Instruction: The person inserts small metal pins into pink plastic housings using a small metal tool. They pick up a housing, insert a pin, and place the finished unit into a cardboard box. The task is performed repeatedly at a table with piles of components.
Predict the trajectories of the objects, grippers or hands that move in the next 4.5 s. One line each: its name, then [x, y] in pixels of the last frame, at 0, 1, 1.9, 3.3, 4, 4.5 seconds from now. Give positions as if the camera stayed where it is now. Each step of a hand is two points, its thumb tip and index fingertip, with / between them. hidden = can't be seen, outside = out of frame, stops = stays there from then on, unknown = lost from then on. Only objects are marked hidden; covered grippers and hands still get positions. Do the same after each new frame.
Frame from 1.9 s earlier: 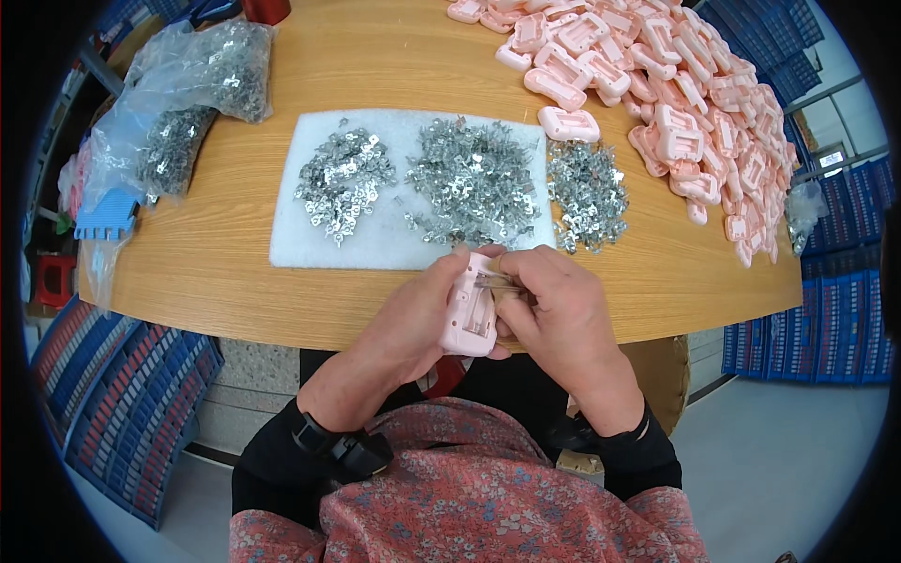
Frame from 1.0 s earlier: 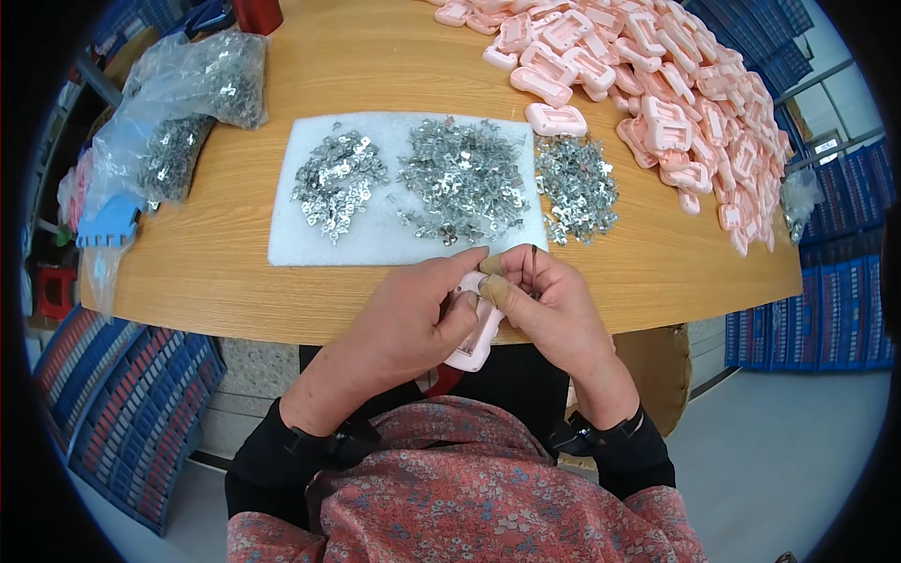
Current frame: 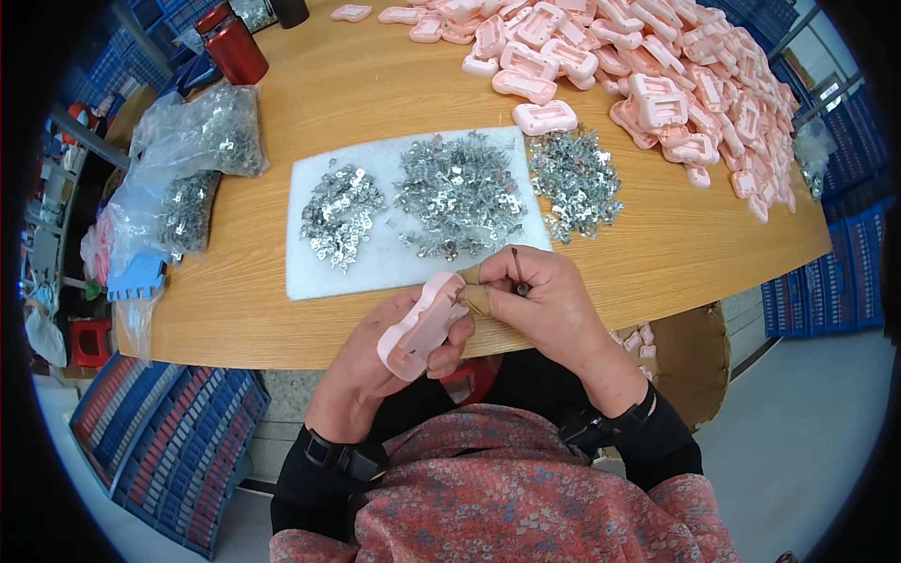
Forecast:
pink plastic housing: [422, 327] [353, 322] [339, 299] [380, 310] [392, 322] [375, 331]
small metal screwdriver: [518, 272] [388, 229] [386, 238] [379, 277] [430, 240] [429, 256]
small metal pin: hidden hidden [364, 253] [360, 284] hidden hidden
left hand: [418, 294]/[471, 287] [308, 288]/[359, 263] [338, 277]/[347, 255] [343, 274]/[386, 256] [378, 307]/[378, 267] [362, 304]/[384, 280]
right hand: [478, 296]/[473, 281] [407, 223]/[409, 215] [380, 257]/[381, 246] [393, 289]/[392, 272] [396, 281]/[399, 283] [395, 289]/[396, 280]

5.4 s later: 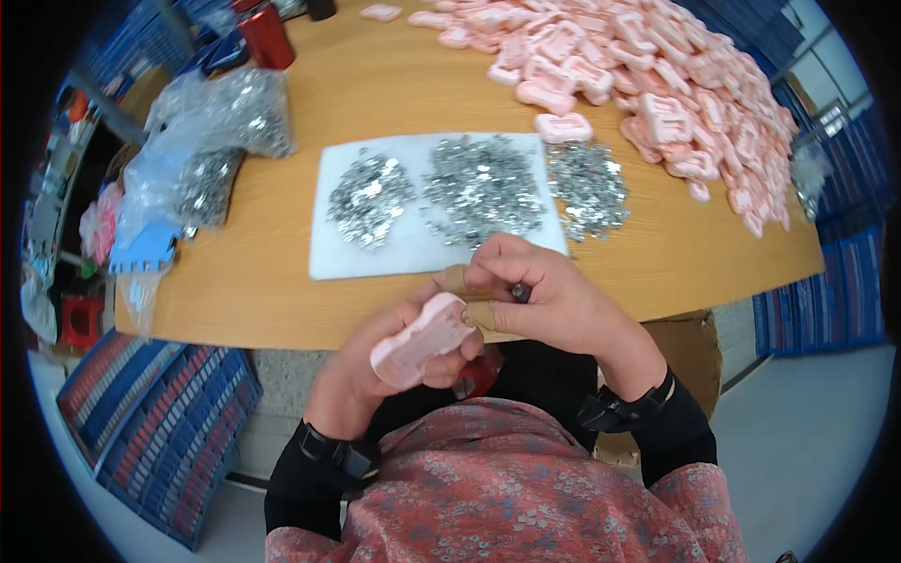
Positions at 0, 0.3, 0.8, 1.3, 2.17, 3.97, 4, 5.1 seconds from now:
pink plastic housing: [422, 341] [653, 372] hidden hidden hidden hidden hidden hidden
pink plastic housing: [563, 128] [563, 128] [561, 126] [592, 132] [502, 313] [515, 268] [514, 268] [508, 301]
small metal screwdriver: [518, 290] hidden hidden hidden [579, 261] [571, 265] [570, 265] [567, 276]
small metal pin: hidden hidden hidden hidden hidden [550, 288] [548, 288] [526, 271]
left hand: [414, 299]/[471, 286] [558, 345]/[568, 320] [546, 128]/[544, 99] [571, 149]/[586, 86] [529, 306]/[535, 276] [546, 289]/[546, 237] [547, 291]/[546, 239] [488, 241]/[538, 250]
right hand: [478, 313]/[463, 289] [649, 337]/[644, 332] [659, 361]/[655, 358] [670, 325]/[665, 316] [584, 272]/[589, 255] [568, 293]/[566, 283] [566, 295]/[566, 286] [541, 284]/[536, 264]

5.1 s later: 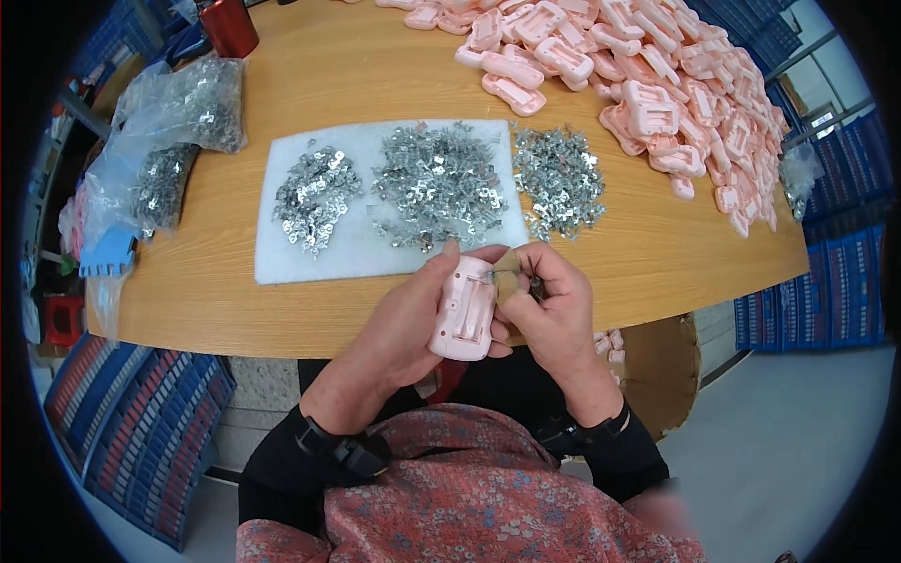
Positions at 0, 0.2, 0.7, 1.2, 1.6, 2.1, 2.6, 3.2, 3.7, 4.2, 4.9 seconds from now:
pink plastic housing: [466, 308] [466, 310] [471, 310] [471, 310] [471, 313] [473, 320] [473, 326] [418, 311] [406, 322] [426, 338] [307, 307]
small metal screwdriver: [532, 283] [532, 285] [498, 282] [494, 308] [493, 307] [537, 288] [534, 271] [544, 274] [500, 266] [496, 295] [355, 202]
small metal pin: [486, 276] [489, 277] [481, 284] [485, 287] [489, 290] [493, 293] [486, 290] hidden hidden hidden hidden
left hand: [443, 242]/[501, 252] [445, 245]/[500, 254] [456, 246]/[508, 262] [454, 246]/[509, 268] [456, 246]/[508, 279] [459, 252]/[514, 282] [469, 286]/[481, 254] [437, 284]/[460, 255] [411, 298]/[454, 288] [430, 313]/[433, 254] [302, 278]/[333, 252]
right hand: [502, 291]/[498, 269] [502, 289]/[497, 270] [493, 293]/[499, 276] [511, 310]/[490, 281] [509, 309]/[482, 282] [506, 292]/[502, 262] [490, 290]/[484, 279] [498, 284]/[485, 272] [458, 291]/[456, 274] [453, 304]/[442, 283] [367, 216]/[371, 209]

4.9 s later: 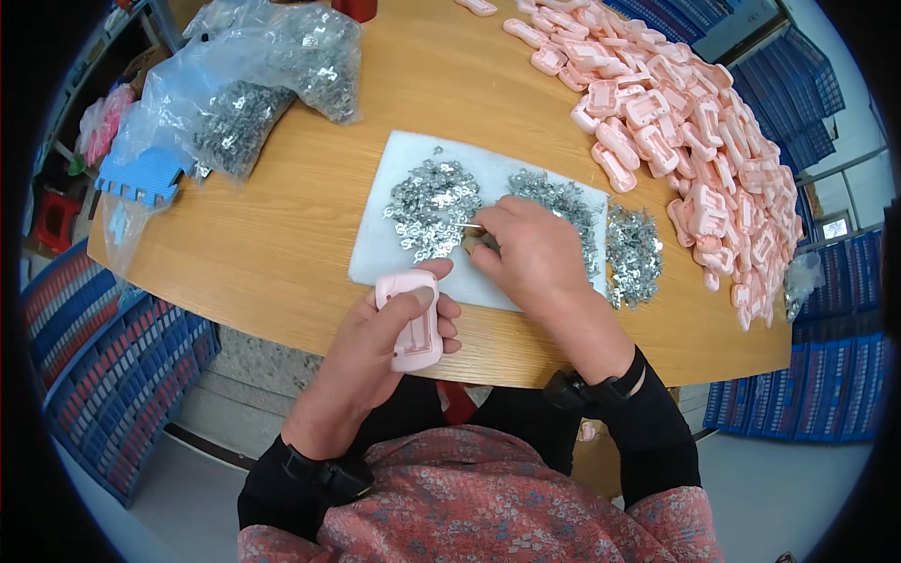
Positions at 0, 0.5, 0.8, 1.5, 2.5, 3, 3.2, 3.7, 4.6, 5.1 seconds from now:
pink plastic housing: [411, 320] [417, 315] [437, 323] [443, 328] [460, 358] [425, 354] [420, 356] [517, 319] [517, 362] [549, 336]
small metal screwdriver: [473, 227] [498, 244] [477, 288] [511, 320] [550, 296] [511, 296] [515, 291] [570, 366] [620, 309] [636, 323]
small metal pin: hidden [471, 262] [451, 291] hidden hidden hidden hidden hidden hidden hidden
left hand: [424, 292]/[445, 270] [381, 264]/[442, 257] [406, 268]/[467, 273] [415, 272]/[468, 275] [460, 334]/[475, 304] [429, 316]/[466, 304] [424, 322]/[465, 313] [485, 311]/[493, 274] [544, 365]/[548, 338] [581, 342]/[579, 313]
right hand: [482, 244]/[487, 238] [495, 269]/[495, 254] [478, 307]/[473, 286] [496, 314]/[486, 280] [499, 324]/[483, 314] [473, 327]/[470, 299] [481, 324]/[481, 305] [523, 370]/[541, 333] [617, 318]/[620, 308] [622, 324]/[622, 322]

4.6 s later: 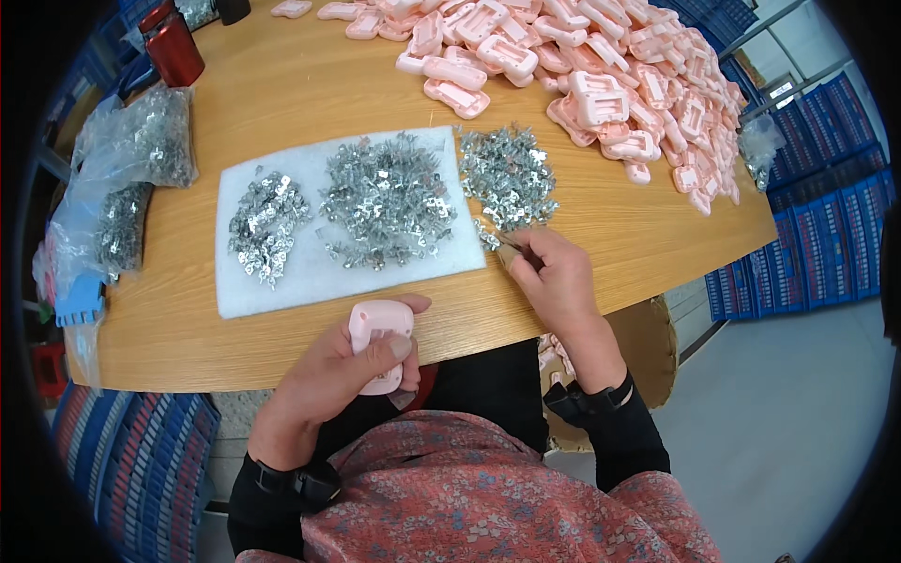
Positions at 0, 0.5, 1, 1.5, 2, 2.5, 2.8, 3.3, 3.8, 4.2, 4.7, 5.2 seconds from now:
pink plastic housing: [381, 346] [404, 309] [444, 284] [413, 285] [424, 310] [429, 326] [426, 325] [442, 334] [439, 339] [420, 319] [412, 319] [377, 322]
small metal screwdriver: [512, 245] [537, 254] [521, 280] [503, 273] [505, 274] [434, 307] [447, 313] [500, 269] [507, 273] [496, 282] [497, 284] [466, 293]
small metal pin: hidden [508, 257] [487, 305] [461, 281] [460, 278] [430, 303] [428, 298] [445, 307] hidden hidden hidden hidden
left hand: [405, 342]/[420, 308] [436, 305]/[441, 269] [479, 307]/[477, 258] [445, 277]/[437, 234] [403, 253]/[456, 256] [403, 268]/[458, 296] [398, 265]/[453, 291] [412, 281]/[446, 273] [425, 316]/[443, 279] [401, 298]/[413, 268] [390, 296]/[406, 269] [379, 297]/[416, 286]
right hand: [512, 256]/[513, 243] [517, 260]/[520, 258] [500, 298]/[501, 299] [465, 298]/[473, 285] [472, 291]/[470, 276] [460, 309]/[449, 291] [463, 325]/[447, 294] [457, 301]/[444, 289] [465, 295]/[451, 292] [462, 298]/[457, 287] [458, 305]/[454, 288] [427, 307]/[417, 275]

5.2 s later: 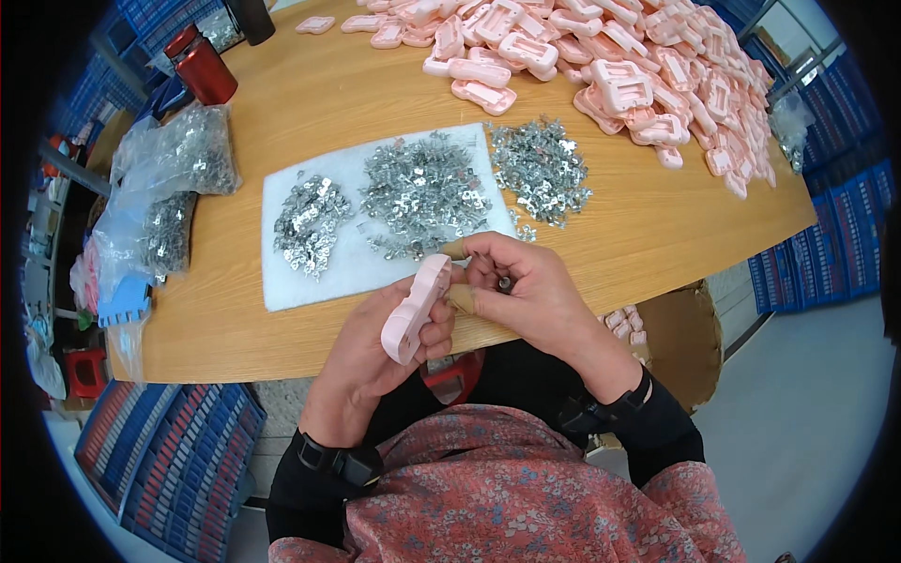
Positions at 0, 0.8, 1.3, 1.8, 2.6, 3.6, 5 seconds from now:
pink plastic housing: [417, 308] [401, 302] [405, 296] [418, 311] [426, 314] [504, 326] [577, 332]
small metal screwdriver: [501, 279] [486, 278] [450, 353] [494, 278] [519, 252] [568, 296] [627, 322]
small metal pin: hidden hidden hidden hidden hidden [505, 356] [567, 357]
left hand: [417, 284]/[454, 274] [403, 271]/[450, 259] [408, 260]/[452, 257] [424, 274]/[461, 279] [429, 280]/[477, 283] [477, 313]/[489, 273] [557, 373]/[564, 288]
right hand: [464, 293]/[454, 264] [457, 296]/[435, 273] [454, 341]/[439, 315] [460, 291]/[470, 280] [488, 278]/[478, 270] [530, 329]/[518, 310] [592, 346]/[585, 322]

